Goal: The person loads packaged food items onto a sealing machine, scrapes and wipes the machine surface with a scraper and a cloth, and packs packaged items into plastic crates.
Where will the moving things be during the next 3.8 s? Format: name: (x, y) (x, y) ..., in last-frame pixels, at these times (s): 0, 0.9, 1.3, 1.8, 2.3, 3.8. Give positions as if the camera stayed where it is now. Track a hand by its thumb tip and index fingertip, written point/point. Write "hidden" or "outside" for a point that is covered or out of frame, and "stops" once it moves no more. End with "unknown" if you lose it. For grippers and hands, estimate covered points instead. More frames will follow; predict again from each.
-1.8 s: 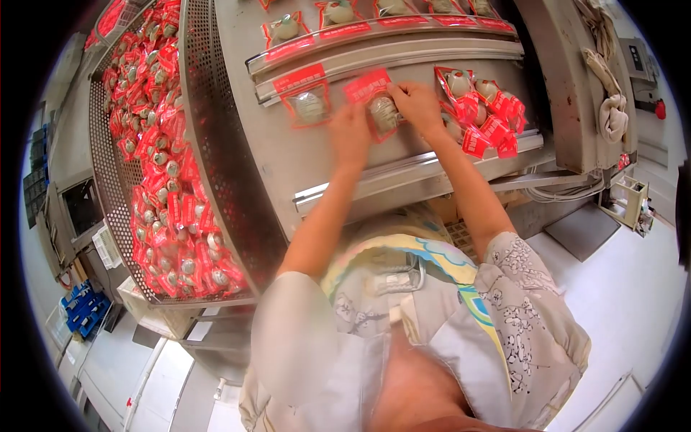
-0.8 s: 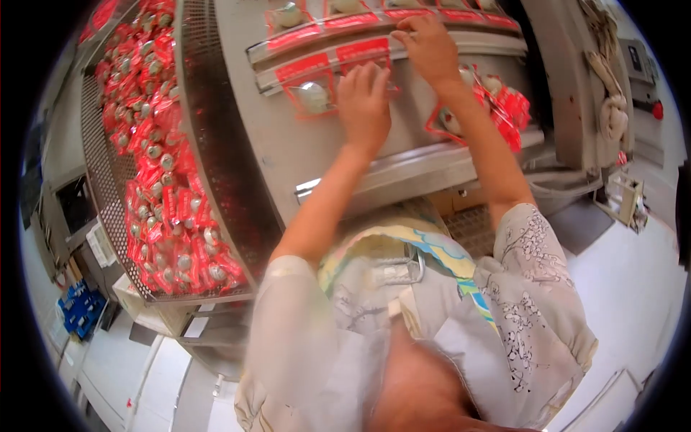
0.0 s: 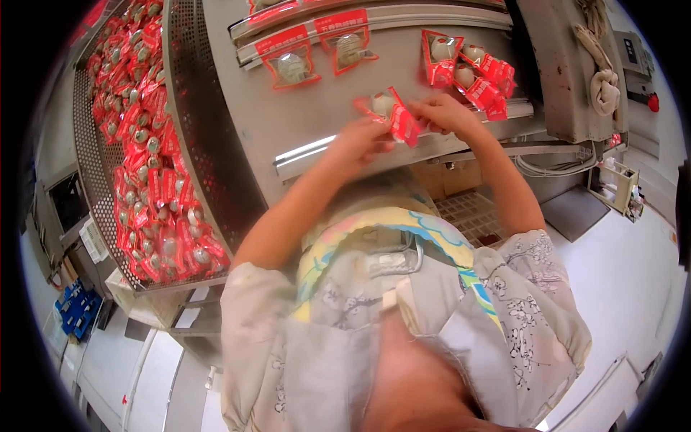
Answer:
red egg packet: (391, 113) (306, 119) (308, 124) (310, 128) stops
red egg packet: (441, 54) (441, 54) (441, 54) (436, 52) (397, 88) (362, 101)
left hand: (389, 123)/(388, 127) (292, 147)/(281, 138) (291, 144)/(286, 138) (318, 165)/(313, 157) (384, 110)/(381, 114) (348, 126)/(332, 100)
right hand: (409, 103)/(417, 117) (327, 124)/(343, 122) (329, 137)/(342, 131) (421, 75)/(431, 58) (407, 116)/(410, 105) (386, 115)/(397, 110)

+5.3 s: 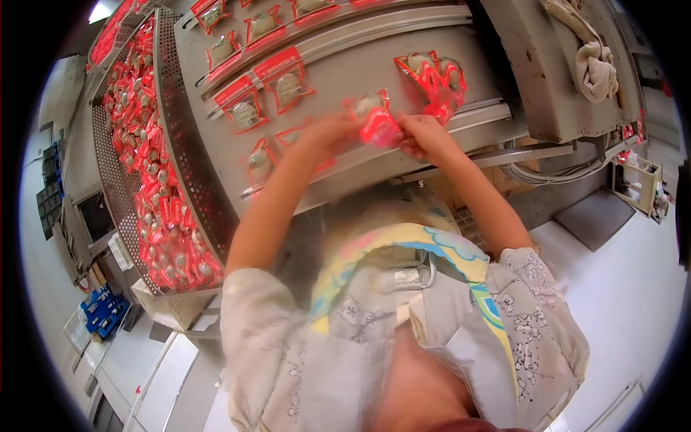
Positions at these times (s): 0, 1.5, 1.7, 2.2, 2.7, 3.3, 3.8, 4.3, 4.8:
red egg packet: (375, 117) (356, 125) (356, 118) (351, 125) stops
red egg packet: (451, 78) (451, 78) (452, 72) (412, 48) (357, 75) (351, 65) (328, 50) (334, 61) (334, 61)
red egg packet: hidden hidden hidden hidden (440, 69) (440, 69) (440, 69) (451, 77) (415, 47)
left hand: (368, 118)/(362, 121) (356, 160)/(358, 149) (378, 135)/(383, 122) (406, 53)/(400, 49) (332, 79)/(338, 83) (325, 63)/(327, 66) (349, 77)/(343, 54) (437, 74)/(447, 57) (408, 42)/(410, 46)
right hand: (395, 114)/(394, 132) (419, 113)/(412, 106) (460, 52)/(456, 48) (430, 52)/(425, 45) (364, 57)/(374, 62) (358, 46)/(363, 54) (338, 31)/(344, 24) (474, 77)/(467, 60) (429, 41)/(428, 42)

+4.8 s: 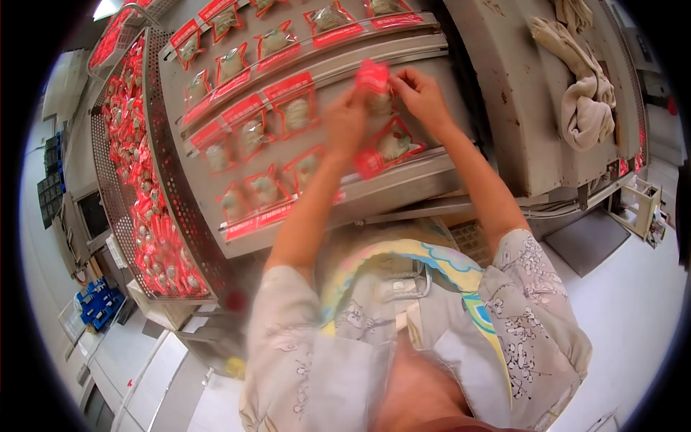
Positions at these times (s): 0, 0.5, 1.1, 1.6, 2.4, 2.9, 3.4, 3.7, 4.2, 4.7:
red egg packet: (376, 91) (363, 93) (342, 76) (348, 87) stops
red egg packet: (388, 149) (388, 149) (388, 149) (388, 156) (420, 86) (410, 85) (400, 72) (400, 73) (331, 1) (331, 1)
left hand: (364, 89)/(368, 92) (338, 94)/(343, 99) (357, 105)/(357, 85) (344, 123)/(337, 104) (415, 81)/(417, 82) (392, 80)/(394, 85) (424, 124)/(409, 96) (373, 201)/(369, 177) (323, 217)/(324, 204) (309, 228)/(306, 212)
right hand: (391, 84)/(391, 84) (369, 70)/(376, 77) (354, 57)/(361, 51) (387, 139)/(386, 130) (429, 76)/(428, 82) (419, 66)/(425, 76) (410, 49)/(423, 40) (391, 46)/(401, 42) (402, 180)/(409, 169) (452, 286)/(455, 279)

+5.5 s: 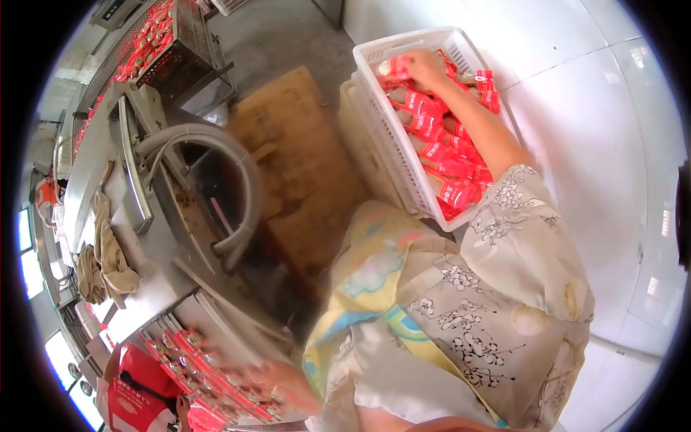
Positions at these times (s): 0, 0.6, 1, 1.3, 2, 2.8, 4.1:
red egg packet: hidden hidden (171, 287) (186, 378) (204, 384) (202, 389) (210, 378)
red egg packet: hidden hidden (173, 250) (181, 355) stops
left hand: (257, 359)/(247, 363) (223, 368)/(216, 368) (203, 356)/(203, 345) (186, 387)/(186, 376) (199, 387)/(195, 381) (209, 395)/(209, 391) (223, 388)/(215, 387)
right hand: (403, 61)/(403, 55) (365, 107)/(371, 97) (177, 286)/(171, 283) (185, 370)/(183, 372) (176, 376)/(173, 370) (199, 389)/(201, 385) (209, 372)/(204, 366)

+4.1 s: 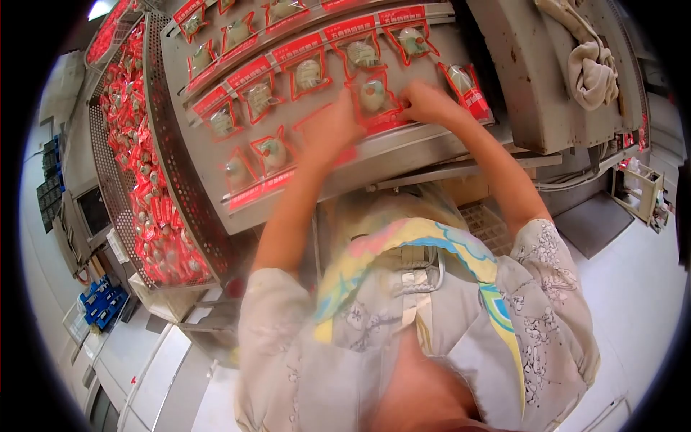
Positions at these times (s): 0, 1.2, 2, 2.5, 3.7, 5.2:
red egg packet: (375, 102) (377, 114) (365, 112) stops
red egg packet: (465, 87) (465, 87) (466, 88) (460, 99) (431, 88) (444, 102)
left hand: (359, 130)/(345, 101) (362, 130)/(342, 108) (461, 94)/(449, 93) (450, 112)/(445, 104) (416, 110)/(405, 85) (451, 135)/(464, 124)
right hand: (402, 118)/(411, 110) (398, 114)/(404, 111) (473, 91)/(485, 92) (471, 101)/(468, 112) (450, 106)/(453, 97) (449, 100)/(454, 99)

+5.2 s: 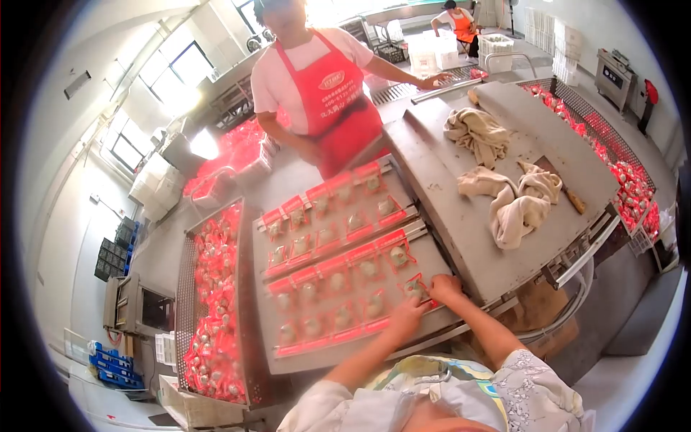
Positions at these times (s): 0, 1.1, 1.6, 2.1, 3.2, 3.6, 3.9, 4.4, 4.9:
steel sealing machine lid with handle: (499, 184) (499, 184) (513, 187) (509, 174) (513, 184) (491, 192) (467, 223) (469, 226) (478, 215)
left hand: (419, 313)/(429, 304) (421, 318)/(433, 308) (517, 273)/(516, 254) (580, 279)/(580, 254) (600, 269)/(585, 274) (562, 262)/(549, 278) (515, 290)/(505, 305) (495, 296)/(481, 299) (586, 225)/(582, 213)
right hand: (428, 291)/(433, 289) (501, 334)/(503, 320) (618, 236)/(613, 219) (610, 223)/(609, 225) (610, 240)/(614, 234) (584, 258)/(584, 246) (547, 282)/(548, 275) (529, 288)/(530, 279) (601, 239)/(600, 225)

